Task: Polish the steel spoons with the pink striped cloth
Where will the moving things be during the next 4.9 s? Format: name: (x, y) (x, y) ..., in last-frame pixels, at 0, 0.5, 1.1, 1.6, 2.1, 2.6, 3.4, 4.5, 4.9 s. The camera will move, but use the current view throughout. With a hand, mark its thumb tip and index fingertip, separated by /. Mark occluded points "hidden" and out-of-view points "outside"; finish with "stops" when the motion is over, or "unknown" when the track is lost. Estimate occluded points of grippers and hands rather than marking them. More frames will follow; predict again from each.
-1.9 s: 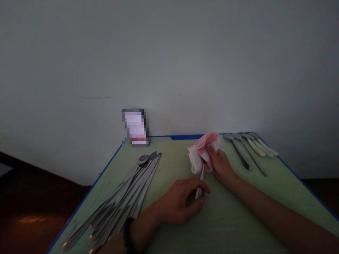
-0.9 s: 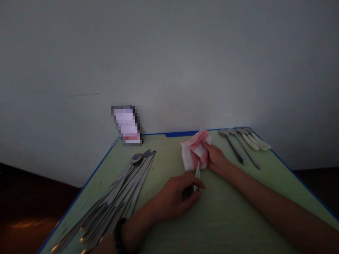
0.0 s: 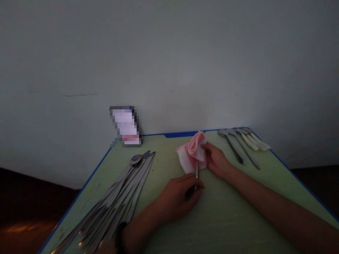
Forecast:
pink and white striped cloth: (192, 152) (193, 151) (190, 155) (192, 151) (196, 146) (197, 147) (199, 148) (196, 153) (193, 154)
steel spoon: (197, 169) (197, 167) (196, 173) (197, 168) (191, 163) (189, 163) (196, 167) stops
left hand: (199, 193)/(205, 192) (201, 191)/(204, 197) (201, 195)/(203, 200) (198, 192)/(207, 187) (186, 181)/(193, 182) (187, 171)/(190, 168) (194, 183)/(193, 186) (194, 189)/(190, 194) (196, 189)/(190, 194)
right hand: (202, 145)/(201, 143) (210, 138)/(202, 139) (196, 152)/(194, 148) (197, 151)/(196, 147) (205, 141)/(201, 139) (200, 144)/(198, 144) (207, 137)/(200, 145) (205, 149)/(198, 144) (199, 155)/(199, 150)

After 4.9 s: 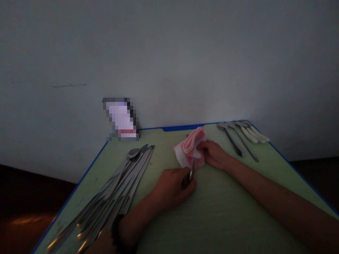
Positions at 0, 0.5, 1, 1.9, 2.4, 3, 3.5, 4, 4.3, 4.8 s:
pink and white striped cloth: (191, 147) (189, 149) (190, 150) (201, 146) (193, 150) (197, 143) (200, 139) (192, 143) (192, 143) (190, 141)
steel spoon: (193, 163) (193, 162) (193, 164) (194, 160) (192, 163) (181, 150) (190, 154) (189, 162) (185, 157) (185, 157)
left hand: (194, 182)/(188, 186) (194, 184)/(188, 188) (194, 183)/(188, 186) (193, 178)/(188, 186) (194, 180)/(190, 188) (175, 157)/(177, 172) (186, 167)/(183, 181) (190, 171)/(185, 185) (181, 162)/(182, 177) (184, 163)/(186, 174)
right hand: (197, 148)/(197, 144) (195, 141)/(193, 140) (198, 149)/(198, 146) (206, 135)/(203, 139) (195, 143)/(193, 145) (205, 134)/(199, 132) (211, 131)/(205, 131) (196, 144)/(194, 140) (197, 144)/(195, 139) (200, 136)/(194, 139)

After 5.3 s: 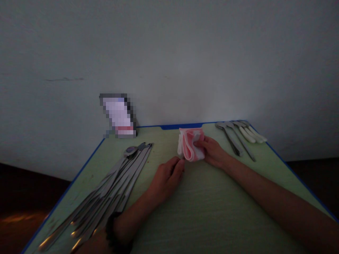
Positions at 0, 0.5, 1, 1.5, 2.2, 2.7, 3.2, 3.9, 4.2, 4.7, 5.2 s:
pink and white striped cloth: (191, 145) (192, 144) (192, 144) (193, 145) (195, 140) (192, 142) (194, 140) (193, 139) (194, 140) (192, 145) (190, 167)
steel spoon: (184, 158) (185, 159) (185, 159) (195, 163) (195, 159) (187, 158) (195, 159) (191, 157) (195, 158) (195, 146) (187, 161)
left hand: (185, 161)/(183, 174) (186, 164)/(183, 177) (186, 165)/(183, 177) (195, 188)/(191, 189) (191, 186)/(188, 187) (187, 169)/(193, 169) (196, 186)/(193, 188) (188, 175)/(188, 178) (197, 187)/(193, 188) (187, 165)/(184, 166) (175, 152)/(178, 162)
right hand: (194, 145)/(193, 140) (195, 137)/(190, 138) (193, 138)/(190, 138) (194, 136)/(191, 138) (201, 130)/(194, 132) (194, 139)/(190, 138) (200, 131)/(193, 135) (200, 131)/(194, 135) (200, 132)/(194, 138) (195, 139)/(190, 146) (182, 164)/(183, 167)

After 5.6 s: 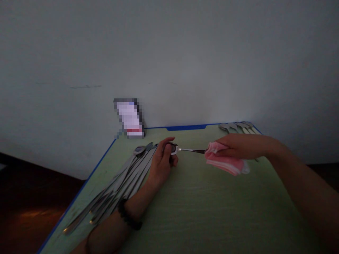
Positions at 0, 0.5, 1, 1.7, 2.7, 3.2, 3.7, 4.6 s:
pink and white striped cloth: (225, 160) (216, 161) (213, 167) (220, 167) (199, 175) (215, 171) (207, 174) (208, 169)
steel spoon: (197, 151) (191, 151) (190, 155) (202, 153) (198, 163) (206, 161) (204, 169) (202, 166)
left hand: (172, 145)/(175, 140) (169, 146)/(172, 142) (170, 147)/(175, 146) (179, 151)/(191, 158) (187, 171)/(193, 162) (192, 169)/(192, 155) (190, 175)/(191, 168) (189, 163)/(184, 179)
right hand: (215, 155)/(221, 158) (210, 154)/(215, 157) (207, 161)/(212, 163) (214, 157)/(215, 160) (191, 164)/(198, 169) (206, 164)/(207, 168) (200, 169)/(202, 172) (198, 168)/(199, 171)

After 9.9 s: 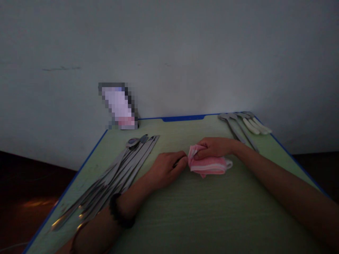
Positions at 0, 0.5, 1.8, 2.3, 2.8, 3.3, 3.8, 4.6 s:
pink and white striped cloth: (208, 162) (207, 163) (208, 162) (208, 163) (207, 161) (206, 156) (194, 160) (196, 127)
steel spoon: (199, 159) (199, 158) (199, 158) (199, 158) (197, 157) (188, 146) (176, 145) (172, 154)
left hand: (188, 159)/(184, 169) (187, 159)/(184, 168) (188, 160)/(184, 168) (187, 159)/(184, 168) (185, 156)/(186, 161) (180, 144)/(177, 139) (168, 137)/(172, 145) (178, 146)/(180, 151)
right hand: (195, 160)/(201, 162) (195, 159)/(200, 163) (195, 159)/(199, 163) (195, 160)/(199, 163) (195, 158)/(199, 163) (193, 152)/(196, 162) (183, 154)/(188, 164) (205, 120)/(194, 121)

